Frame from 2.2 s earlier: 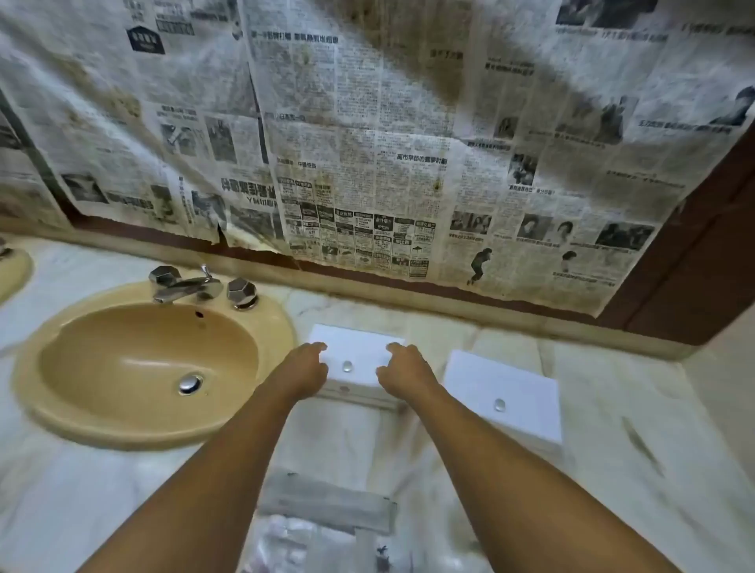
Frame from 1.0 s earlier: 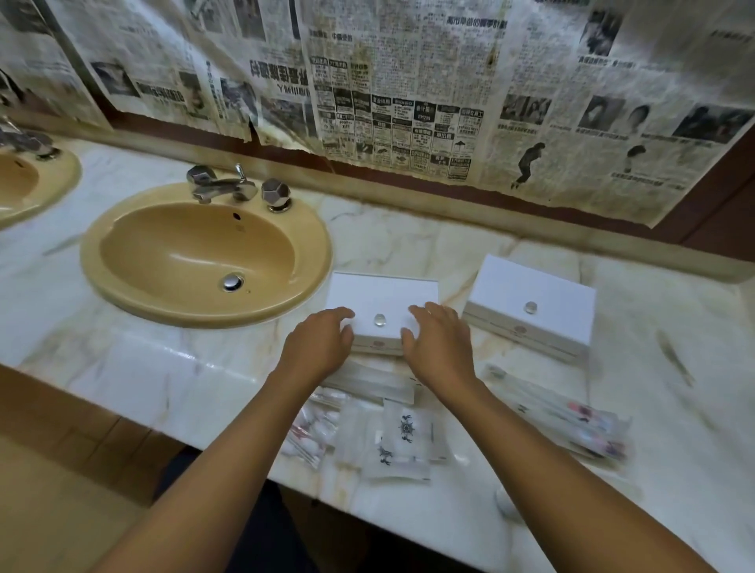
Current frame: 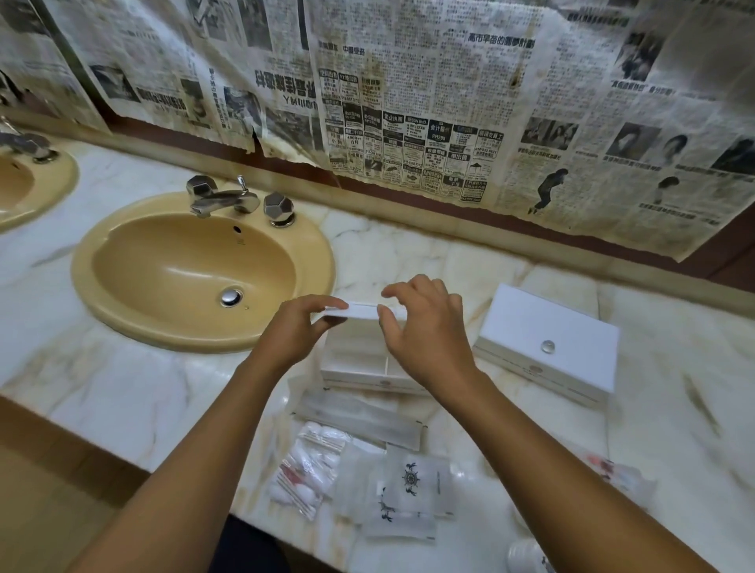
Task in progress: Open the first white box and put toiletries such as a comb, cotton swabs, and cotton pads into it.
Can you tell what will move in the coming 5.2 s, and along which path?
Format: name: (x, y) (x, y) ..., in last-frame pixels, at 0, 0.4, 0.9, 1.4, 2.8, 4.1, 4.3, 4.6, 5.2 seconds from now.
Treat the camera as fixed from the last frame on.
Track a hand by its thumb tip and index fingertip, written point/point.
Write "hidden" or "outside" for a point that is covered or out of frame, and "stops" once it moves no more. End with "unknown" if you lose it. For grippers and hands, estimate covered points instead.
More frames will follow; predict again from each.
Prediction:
white hinged box: (373, 352) (387, 339) stops
long frosted toiletry packet: (361, 413) (361, 413) (361, 413) (339, 406) (373, 315) (385, 333) stops
long frosted packet with black logo: hidden hidden hidden hidden (351, 406) (351, 406) (351, 406) (337, 413) (351, 382)
left hand: (340, 318)/(346, 309) (344, 275)/(341, 283) (334, 323)/(341, 307) (334, 329)/(344, 311) (330, 330)/(324, 305) (331, 338)/(336, 310) stops
right hand: (382, 303)/(383, 289) (367, 356)/(363, 345) (358, 389)/(353, 373) (380, 408)/(362, 404) (414, 313)/(404, 316) (344, 357)/(343, 354) (353, 398)/(354, 398) (371, 408)/(363, 412) (386, 365)/(380, 367)

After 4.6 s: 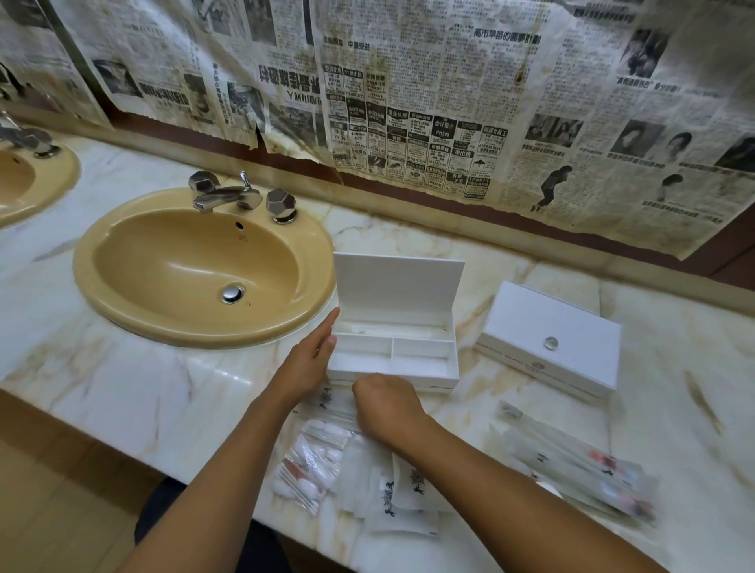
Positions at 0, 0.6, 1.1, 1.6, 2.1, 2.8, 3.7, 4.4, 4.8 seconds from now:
long frosted packet with black logo: (343, 405) (357, 374) (381, 307) (382, 325) (373, 325) (390, 328) (390, 328) hidden hidden
long frosted toiletry packet: hidden (369, 408) (369, 408) (369, 408) (369, 408) (350, 405) (359, 392) (383, 311) (377, 315)
right hand: (375, 403)/(366, 407) (389, 360)/(384, 361) (421, 316)/(407, 322) (402, 322)/(392, 324) (369, 318)/(389, 340) (368, 386)/(369, 386) (407, 380)/(391, 381) (427, 305)/(414, 306) (413, 308)/(402, 313)

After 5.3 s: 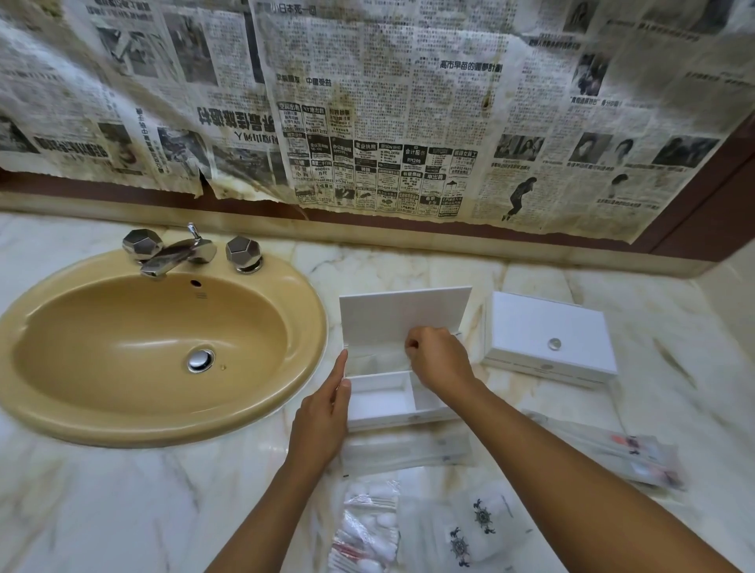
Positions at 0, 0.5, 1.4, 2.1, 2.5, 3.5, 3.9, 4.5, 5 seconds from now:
long frosted toiletry packet: (405, 450) (405, 450) (405, 450) (386, 455) (391, 439) (385, 367) (386, 370) (417, 393) (417, 393)
right hand: (423, 348)/(409, 354) (418, 353)/(405, 363) (396, 360)/(402, 355) (424, 449)/(411, 456) (416, 412)/(407, 416) (412, 357)/(400, 362) (381, 350)/(407, 364) (388, 354)/(399, 353) (371, 489)/(365, 462)

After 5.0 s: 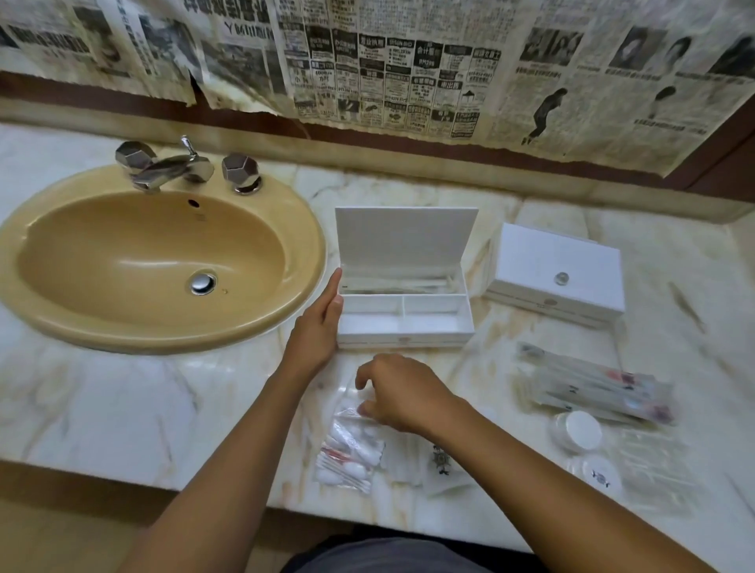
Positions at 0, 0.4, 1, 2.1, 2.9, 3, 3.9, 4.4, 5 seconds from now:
clear cotton swab and pad packet: (353, 409) (355, 391) (368, 307) (354, 314) (363, 323) (363, 323) (363, 323) hidden hidden
clear cotton swab and pad packet: (355, 441) (355, 441) (355, 441) (355, 441) (345, 433) (345, 429) (358, 298) (352, 316) (360, 319)
right hand: (359, 401)/(356, 378) (388, 398)/(372, 397) (384, 302)/(381, 309) (354, 318)/(357, 334) (338, 430)/(351, 405) (342, 429)/(353, 412) (367, 298)/(367, 298) (354, 303)/(369, 310) (344, 344)/(343, 341)

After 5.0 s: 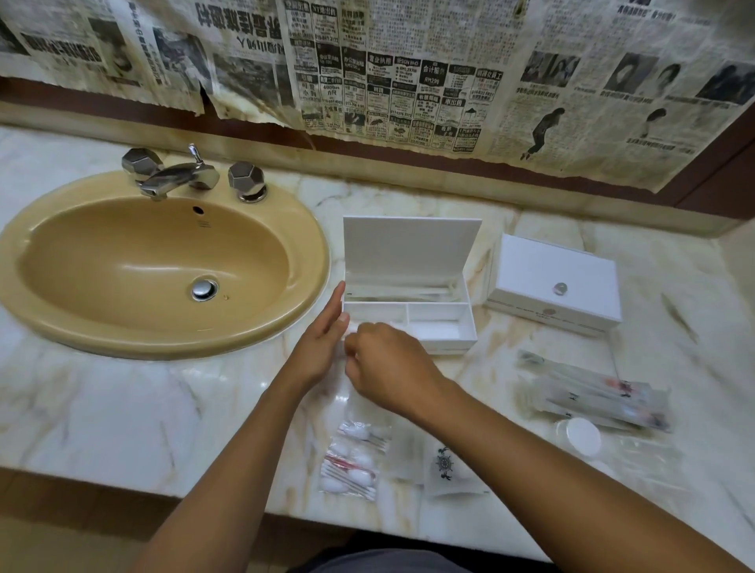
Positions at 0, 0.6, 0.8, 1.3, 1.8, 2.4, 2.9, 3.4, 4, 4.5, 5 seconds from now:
clear cotton swab and pad packet: hidden (342, 431) (343, 414) (348, 378) (361, 321) (356, 322) (357, 326) (372, 326) (372, 326) hidden hidden
clear cotton swab and pad packet: (365, 434) (365, 434) (365, 434) (365, 434) (365, 434) (365, 434) (365, 434) (365, 434) (357, 390) (365, 317) (360, 323)
right hand: (352, 350)/(350, 348) (359, 421)/(344, 395) (367, 405)/(356, 398) (376, 371)/(372, 380) (391, 310)/(388, 316) (368, 314)/(371, 324) (360, 321)/(362, 321) (359, 377)/(352, 367) (374, 379)/(363, 372) (388, 311)/(375, 302) (383, 321)/(377, 322)

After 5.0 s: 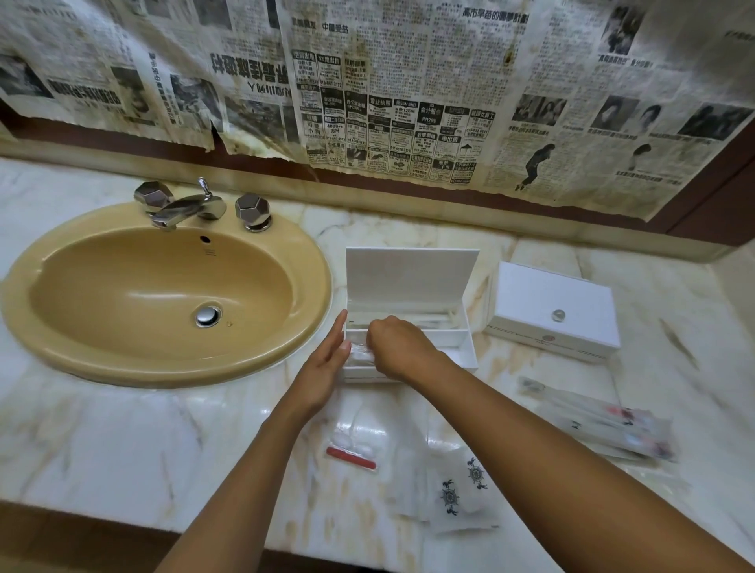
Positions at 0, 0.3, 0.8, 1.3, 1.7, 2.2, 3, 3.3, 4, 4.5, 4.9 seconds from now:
clear cotton packet with red nail file: (353, 451) (353, 451) (353, 451) (344, 447) (346, 436) (366, 347) (359, 354) (367, 350) stops
pile of flat frosted sachets with black logos: (447, 489) (447, 489) (447, 489) (447, 489) (447, 489) (447, 489) (447, 489) (447, 489) (460, 478) (417, 430) (411, 437)
right hand: (384, 349)/(378, 350) (377, 349)/(367, 344) (363, 358)/(345, 350) (336, 444)/(348, 420) (354, 429)/(354, 422) (387, 341)/(371, 329) (358, 350)/(376, 366) (366, 361)/(369, 358) (395, 496)/(407, 446) (358, 440)/(372, 401) (439, 438)/(417, 393)

